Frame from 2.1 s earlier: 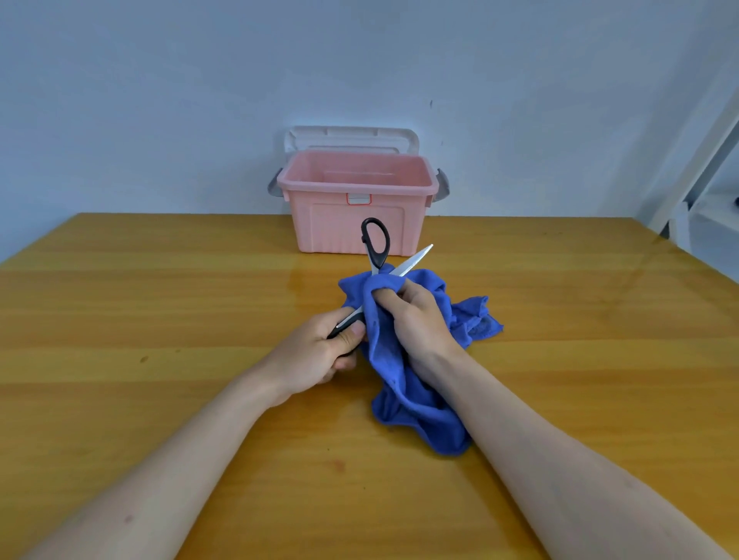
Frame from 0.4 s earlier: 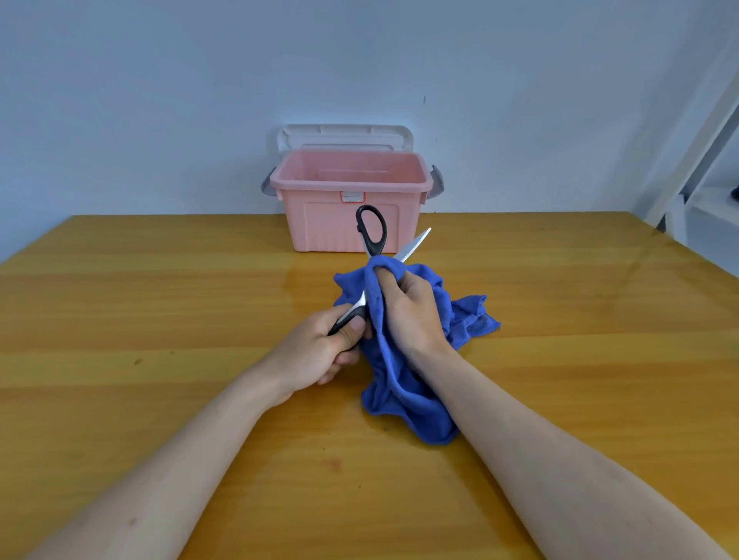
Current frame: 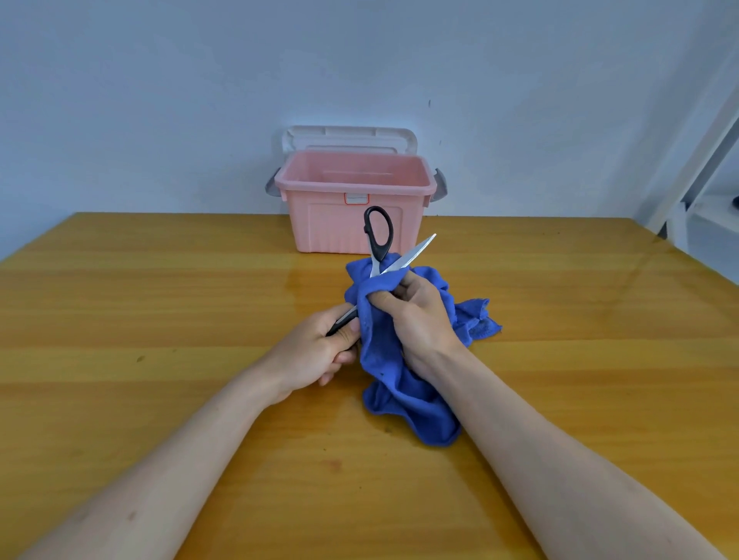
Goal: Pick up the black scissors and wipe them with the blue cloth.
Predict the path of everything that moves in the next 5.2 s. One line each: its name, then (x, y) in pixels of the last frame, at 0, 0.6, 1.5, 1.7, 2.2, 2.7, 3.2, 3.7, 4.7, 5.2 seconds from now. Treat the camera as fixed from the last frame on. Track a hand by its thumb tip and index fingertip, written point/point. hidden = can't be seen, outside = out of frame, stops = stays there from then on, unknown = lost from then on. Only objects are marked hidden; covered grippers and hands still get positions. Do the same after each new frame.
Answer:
black-handled scissors: (376, 278) (377, 277) (359, 268) (329, 252) (321, 278) (307, 301) (287, 289) (338, 309) (361, 281) (361, 273)
blue cloth: (395, 349) (392, 349) (389, 315) (387, 299) (394, 308) (405, 314) (401, 318) (379, 353) (383, 344) (384, 353)
left hand: (365, 318)/(368, 334) (366, 309)/(365, 337) (351, 300)/(357, 315) (324, 286)/(320, 288) (281, 250)/(284, 264) (300, 260)/(311, 270) (277, 248)/(296, 253) (341, 276)/(365, 261) (344, 316)/(348, 273) (345, 311)/(352, 285)
right hand: (370, 293)/(362, 287) (370, 293)/(363, 287) (400, 272)/(395, 283) (426, 256)/(410, 259) (391, 264)/(393, 265) (330, 322)/(331, 323) (404, 250)/(396, 270) (345, 296)/(341, 305) (355, 299)/(355, 276) (357, 287)/(347, 287)

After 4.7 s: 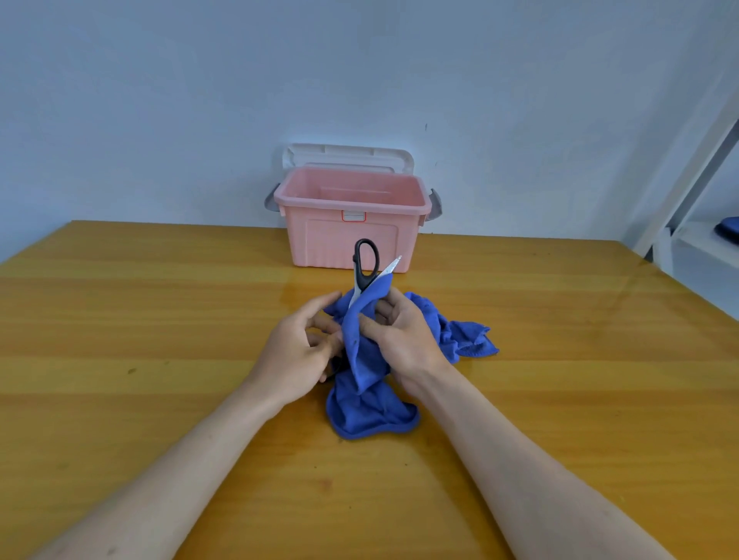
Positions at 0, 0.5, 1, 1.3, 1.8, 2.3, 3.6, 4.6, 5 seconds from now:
black-handled scissors: (357, 298) (357, 289) (361, 298) (367, 287) (359, 286) (366, 286) (368, 283) (354, 289) (342, 296)
blue cloth: (376, 360) (377, 369) (375, 369) (372, 362) (370, 363) (373, 371) (372, 376) (393, 374) (395, 382)
left hand: (339, 332)/(344, 289) (340, 327)/(348, 301) (338, 337)/(355, 296) (346, 329)/(358, 293) (335, 330)/(345, 291) (338, 332)/(360, 293) (332, 334)/(363, 297) (319, 307)/(343, 313) (342, 319)/(349, 319)
right hand: (350, 315)/(351, 293) (352, 304)/(342, 303) (346, 323)/(342, 303) (356, 298)/(349, 301) (343, 316)/(341, 302) (349, 312)/(346, 309) (353, 308)/(349, 300) (369, 303)/(353, 311) (358, 306)/(362, 333)

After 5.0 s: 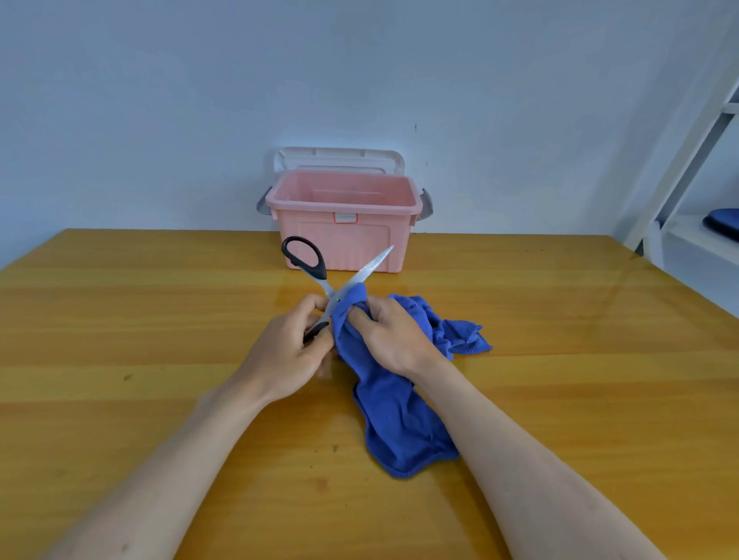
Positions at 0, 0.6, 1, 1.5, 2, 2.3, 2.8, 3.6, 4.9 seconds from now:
black-handled scissors: (334, 297) (325, 294) (326, 292) (326, 290) (324, 283) (329, 290) (328, 282) (323, 274) (294, 259)
blue cloth: (389, 381) (379, 386) (379, 382) (374, 381) (367, 382) (378, 377) (377, 380) (378, 377) (365, 378)
left hand: (335, 320)/(342, 320) (317, 305)/(313, 326) (316, 308)/(311, 325) (316, 308)/(314, 324) (316, 293)/(316, 303) (324, 305)/(322, 314) (319, 296)/(321, 299) (311, 287)/(314, 292) (285, 272)/(283, 284)
right hand: (350, 307)/(355, 333) (341, 316)/(326, 331) (334, 303)/(335, 333) (337, 300)/(345, 326) (341, 311)/(325, 320) (348, 299)/(365, 328) (347, 304)/(343, 328) (349, 304)/(361, 329) (348, 294)/(355, 323)

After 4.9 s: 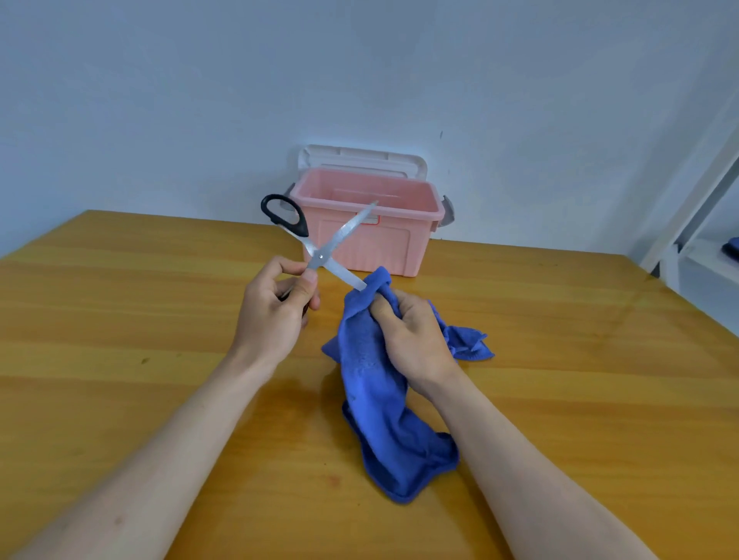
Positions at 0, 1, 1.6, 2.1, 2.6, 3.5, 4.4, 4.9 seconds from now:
black-handled scissors: (321, 256) (326, 266) (349, 270) (324, 252) (339, 260) (351, 275) (319, 254) (326, 261)
blue cloth: (381, 380) (372, 381) (377, 390) (375, 390) (376, 387) (373, 393) stops
left hand: (311, 268)/(309, 280) (317, 276)/(315, 288) (340, 287)/(337, 295) (319, 271)/(318, 273) (330, 278)/(327, 282) (345, 289)/(336, 297) (311, 265)/(307, 281) (320, 272)/(313, 287)
right hand: (370, 294)/(374, 324) (368, 301)/(366, 320) (360, 301)/(386, 334) (353, 295)/(360, 331) (355, 295)/(365, 339) (350, 293)/(357, 335) (357, 306)/(363, 344) (356, 305)/(364, 350)

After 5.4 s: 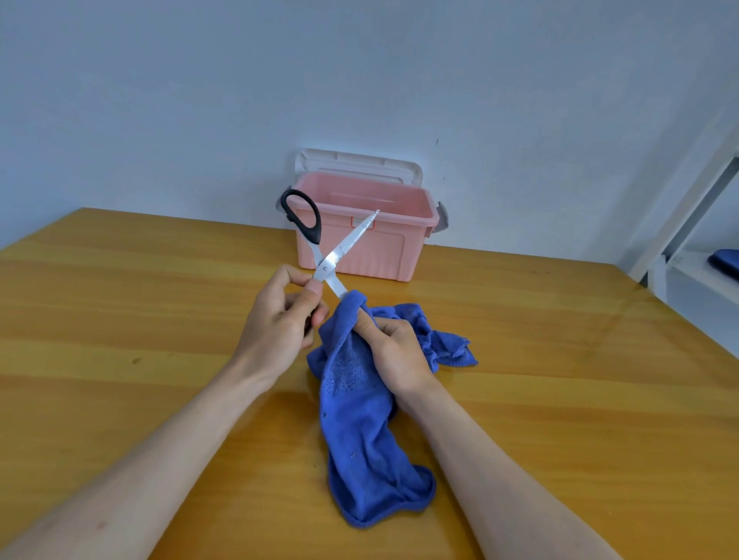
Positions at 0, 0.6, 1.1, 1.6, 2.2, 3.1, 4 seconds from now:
black-handled scissors: (326, 269) (291, 251) (334, 287) (353, 311) (355, 314) (354, 306) (349, 299)
blue cloth: (364, 398) (370, 394) (379, 383) (354, 383) (348, 392) (356, 392) (354, 387)
left hand: (318, 279)/(314, 294) (284, 264)/(284, 277) (328, 299)/(322, 306) (341, 325)/(349, 321) (343, 322)/(344, 327) (346, 314)/(350, 309) (339, 308)/(343, 288)
right hand: (348, 305)/(357, 354) (365, 307)/(362, 340) (390, 300)/(385, 315) (410, 289)/(365, 293) (372, 326)/(350, 321) (361, 322)/(345, 321) (356, 324)/(346, 319)

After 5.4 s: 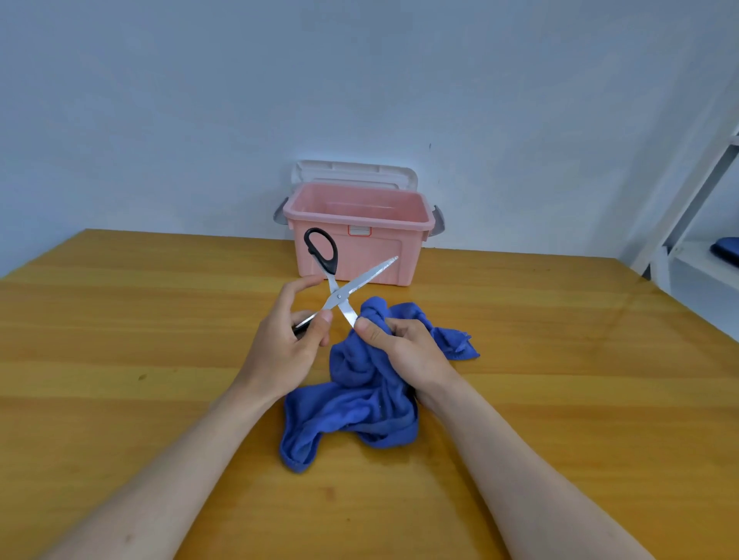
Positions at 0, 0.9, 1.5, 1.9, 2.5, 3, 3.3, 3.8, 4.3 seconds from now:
black-handled scissors: (338, 297) (338, 295) (345, 306) (336, 297) (350, 310) (351, 309) (352, 307) (345, 299) (336, 291)
blue cloth: (369, 388) (366, 380) (367, 382) (369, 376) (369, 378) (371, 374) (377, 370) (368, 376) (365, 367)
left hand: (330, 308)/(328, 278) (327, 308)/(342, 289) (335, 318)/(349, 297) (325, 308)/(342, 294) (341, 324)/(349, 294) (342, 323)/(355, 301) (338, 319)/(345, 296) (333, 314)/(343, 288) (320, 306)/(336, 290)
right hand: (348, 318)/(369, 358) (350, 321)/(381, 341) (359, 336)/(355, 329) (350, 314)/(368, 345) (360, 327)/(348, 327) (355, 320)/(357, 333) (356, 314)/(380, 348) (359, 332)/(347, 317) (358, 313)/(375, 337)

